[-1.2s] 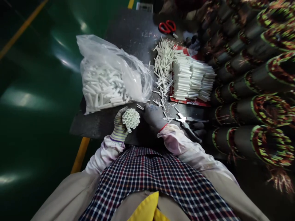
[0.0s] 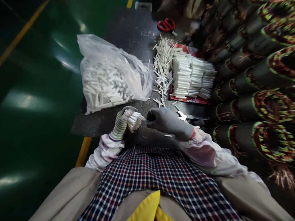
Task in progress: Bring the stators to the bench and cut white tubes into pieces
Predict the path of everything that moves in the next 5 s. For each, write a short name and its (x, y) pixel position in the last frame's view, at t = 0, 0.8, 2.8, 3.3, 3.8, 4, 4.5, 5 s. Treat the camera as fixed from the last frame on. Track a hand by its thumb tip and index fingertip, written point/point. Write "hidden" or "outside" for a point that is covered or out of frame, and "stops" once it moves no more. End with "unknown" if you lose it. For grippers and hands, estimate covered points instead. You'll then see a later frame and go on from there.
bundle of white tubes: (134, 122) (138, 120) (141, 118) (142, 119) (143, 119) (144, 120) (134, 112) (133, 113)
left hand: (134, 110)/(136, 111) (135, 107)/(140, 110) (138, 107)/(143, 109) unknown
right hand: (148, 123)/(148, 120) (159, 106)/(161, 105) (151, 115)/(151, 113) (152, 116)/(151, 115) (150, 118)/(147, 114) (150, 115)/(146, 108) (165, 114)/(164, 111) (157, 113)/(155, 112)

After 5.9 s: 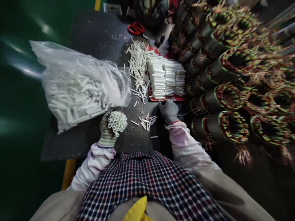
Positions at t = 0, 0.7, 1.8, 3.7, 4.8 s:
bundle of white tubes: (118, 122) (117, 123) (119, 124) (122, 121) (124, 122)
left hand: (109, 112)/(114, 111) (110, 112)/(115, 111) (113, 112)/(119, 113) (116, 110)/(121, 111) (118, 111)/(121, 113)
right hand: (160, 104)/(161, 106) (137, 112)/(134, 112) (144, 99)/(144, 99) (142, 91)/(141, 90) (138, 129)/(133, 124)

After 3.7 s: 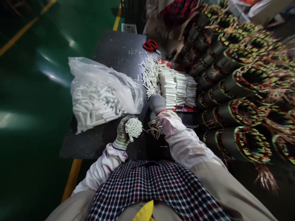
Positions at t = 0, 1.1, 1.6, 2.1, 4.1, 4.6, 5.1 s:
right hand: (153, 100)/(152, 99) (150, 136)/(145, 131) (143, 137)/(140, 133) (152, 115)/(151, 115) (143, 139)/(143, 139) (144, 105)/(145, 108) (148, 98)/(148, 98)

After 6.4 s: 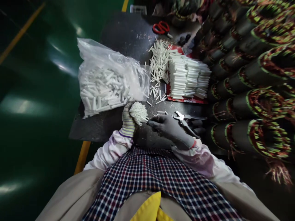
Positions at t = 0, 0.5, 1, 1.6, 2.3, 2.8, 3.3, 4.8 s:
bundle of white tubes: (138, 113) (139, 113) (138, 113) (136, 111) (137, 112) (140, 114) (135, 110) (132, 111)
right hand: (146, 122)/(147, 126) (147, 122)/(148, 123) (159, 96)/(158, 97) (163, 102)/(163, 102) (153, 110)/(153, 106) (151, 122)/(149, 121) (150, 106)/(148, 103) (156, 108)/(155, 108)

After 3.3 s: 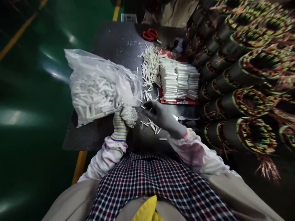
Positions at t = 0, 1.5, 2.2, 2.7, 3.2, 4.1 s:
bundle of white tubes: (129, 115) (126, 117) (133, 119) (131, 120) (127, 119) (121, 116)
left hand: (121, 107)/(125, 105) (119, 107)/(123, 106) (127, 110)/(129, 108) (125, 111)/(127, 110) unknown
right hand: (143, 112)/(141, 108) (150, 113)/(149, 112) (137, 123)/(137, 122) (132, 129)/(141, 133) (147, 88)/(147, 90) (142, 120)/(141, 117)

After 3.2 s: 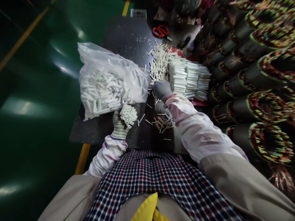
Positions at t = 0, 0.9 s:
bundle of white tubes: (133, 116) (127, 113)
right hand: (155, 86)/(154, 88) (147, 118)/(146, 115)

